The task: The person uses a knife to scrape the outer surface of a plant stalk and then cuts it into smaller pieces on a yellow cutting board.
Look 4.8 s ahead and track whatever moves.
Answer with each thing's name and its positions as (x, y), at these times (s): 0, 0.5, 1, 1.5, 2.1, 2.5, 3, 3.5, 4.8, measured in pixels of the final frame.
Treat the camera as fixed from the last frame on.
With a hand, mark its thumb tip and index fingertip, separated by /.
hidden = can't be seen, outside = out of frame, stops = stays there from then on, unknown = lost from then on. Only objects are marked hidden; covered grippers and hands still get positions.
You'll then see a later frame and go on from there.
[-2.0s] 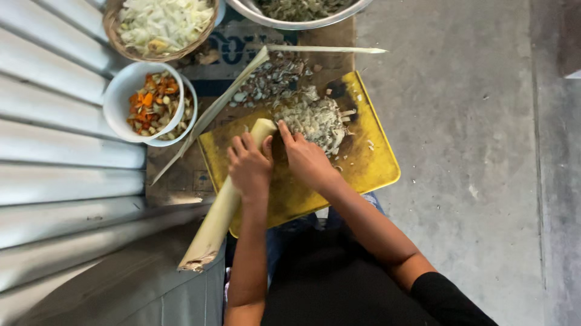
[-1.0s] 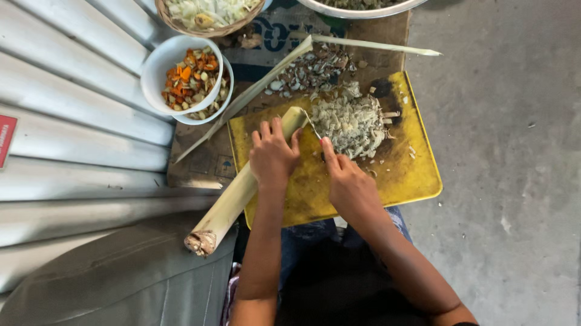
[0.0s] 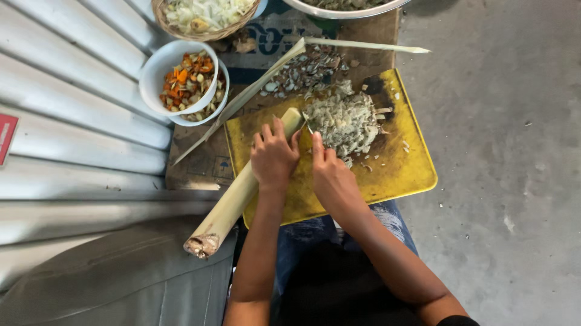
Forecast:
small knife with red handle: (313, 133) (319, 133) (307, 118) (312, 117) (311, 129) (308, 122) (305, 116) (311, 123) (311, 129)
right hand: (325, 171)/(321, 135) (341, 172)/(329, 135) (322, 154)/(315, 118) (322, 151)/(319, 115) (328, 169)/(319, 129) (327, 161)/(315, 121) (321, 153)/(314, 116) (325, 155)/(320, 121) (321, 163)/(320, 129)

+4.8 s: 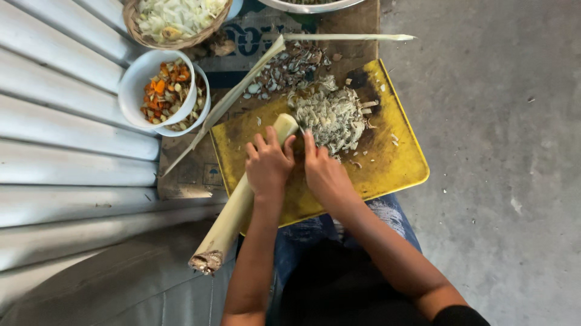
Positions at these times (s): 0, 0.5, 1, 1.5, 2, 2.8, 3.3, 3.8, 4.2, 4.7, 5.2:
small knife with red handle: (304, 132) (312, 144) (311, 142) (305, 130) (310, 144) (305, 125) (312, 139) (312, 135) (303, 130) (307, 138) (307, 141)
left hand: (291, 136)/(266, 128) (281, 128)/(270, 132) (279, 127)/(269, 129) (278, 126)/(271, 135) (279, 126)/(270, 134) (281, 123)/(274, 132) (275, 120)/(270, 127) stops
right hand: (317, 166)/(313, 132) (331, 180)/(319, 142) (332, 180)/(319, 141) (321, 166)/(314, 129) (321, 177)/(319, 143) (318, 163)/(312, 124) (322, 168)/(319, 137) (321, 165)/(316, 130) (318, 169)/(310, 130) (321, 177)/(314, 136) (317, 174)/(312, 135)

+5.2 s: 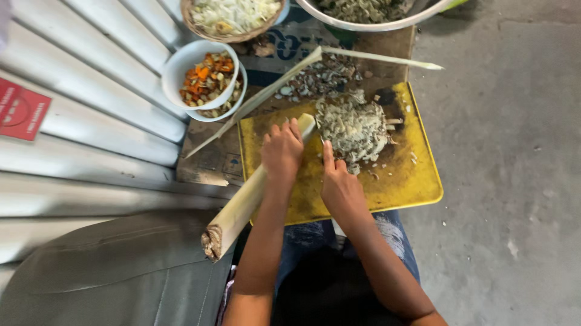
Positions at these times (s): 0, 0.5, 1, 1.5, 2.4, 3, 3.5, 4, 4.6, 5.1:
small knife with red handle: (323, 142) (328, 132) (319, 125) (317, 128) (315, 125) (314, 129) (316, 127) (321, 133) (325, 139) (311, 130)
right hand: (330, 174)/(329, 137) (336, 164)/(333, 128) (325, 154)/(325, 117) (322, 161)/(324, 125) (314, 156)/(321, 122) (316, 160)/(321, 124) (317, 159)/(322, 126) (323, 167)/(328, 133) (333, 168)/(332, 137) (320, 165)/(318, 128)

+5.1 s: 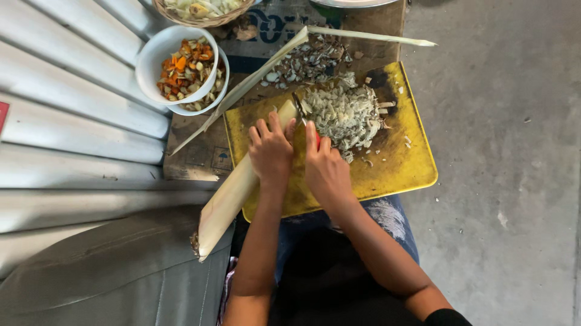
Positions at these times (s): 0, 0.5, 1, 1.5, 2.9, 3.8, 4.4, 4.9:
small knife with red handle: (305, 121) (310, 138) (314, 118) (304, 115) (311, 117) (320, 145) (316, 139) (321, 127)
left hand: (293, 119)/(271, 116) (292, 121)/(271, 117) (293, 119)/(273, 113) (294, 119)/(274, 119) (296, 124)/(278, 128) (292, 124)/(274, 126) (294, 125)/(276, 129) (306, 132)/(280, 128)
right hand: (316, 158)/(313, 119) (326, 175)/(319, 136) (330, 148)/(322, 113) (311, 143)/(312, 109) (324, 147)/(319, 112) (337, 182)/(334, 145) (326, 172)/(327, 138) (330, 159)/(328, 124)

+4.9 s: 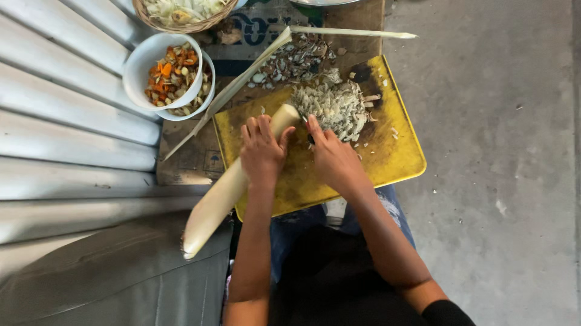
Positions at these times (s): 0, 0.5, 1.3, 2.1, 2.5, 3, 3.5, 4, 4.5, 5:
thick pale plant stalk: (236, 179) (232, 179) (241, 184) (244, 189) (246, 191) (246, 189) (246, 189) (245, 191) stops
small knife with red handle: (307, 121) (307, 142) (306, 120) (290, 125) (305, 134) (306, 125) (296, 122) (300, 135) (304, 124) (300, 129)
left hand: (293, 127)/(267, 125) (291, 133)/(266, 121) (293, 132)/(267, 125) (286, 130)/(266, 133) (287, 129)/(266, 132) (285, 127)/(266, 133) (286, 127)/(265, 132) (281, 125)/(264, 136) stops
right hand: (317, 152)/(314, 119) (319, 172)/(314, 137) (325, 150)/(313, 119) (311, 162)/(297, 126) (326, 165)/(311, 133) (325, 153)/(312, 125) (314, 156)/(304, 121) (321, 171)/(307, 133) (325, 155)/(310, 121) (320, 164)/(308, 130)

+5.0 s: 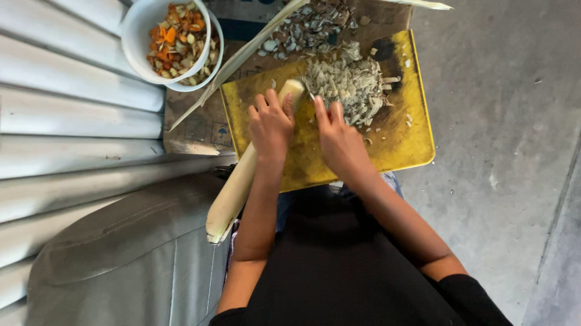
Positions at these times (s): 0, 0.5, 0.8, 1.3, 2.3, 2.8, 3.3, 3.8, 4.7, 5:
small knife with red handle: (313, 99) (316, 114) (305, 96) (321, 113) (312, 99) (326, 112) (326, 103) (315, 97) (327, 111) (316, 101)
left hand: (289, 93)/(272, 97) (293, 95)/(274, 102) (295, 97)/(276, 104) (298, 100)/(279, 106) (298, 100)/(277, 107) (298, 100)/(280, 104) (296, 100)/(279, 107) (298, 102)/(277, 106) (294, 99)/(275, 98) (296, 98)/(276, 105)
right hand: (331, 138)/(323, 101) (338, 152)/(324, 113) (322, 135)/(315, 100) (342, 148)/(328, 111) (331, 131)/(318, 98) (351, 146)/(334, 112) (341, 133)/(334, 102) (331, 128)/(323, 93) (347, 147)/(335, 109) (332, 137)/(325, 102)

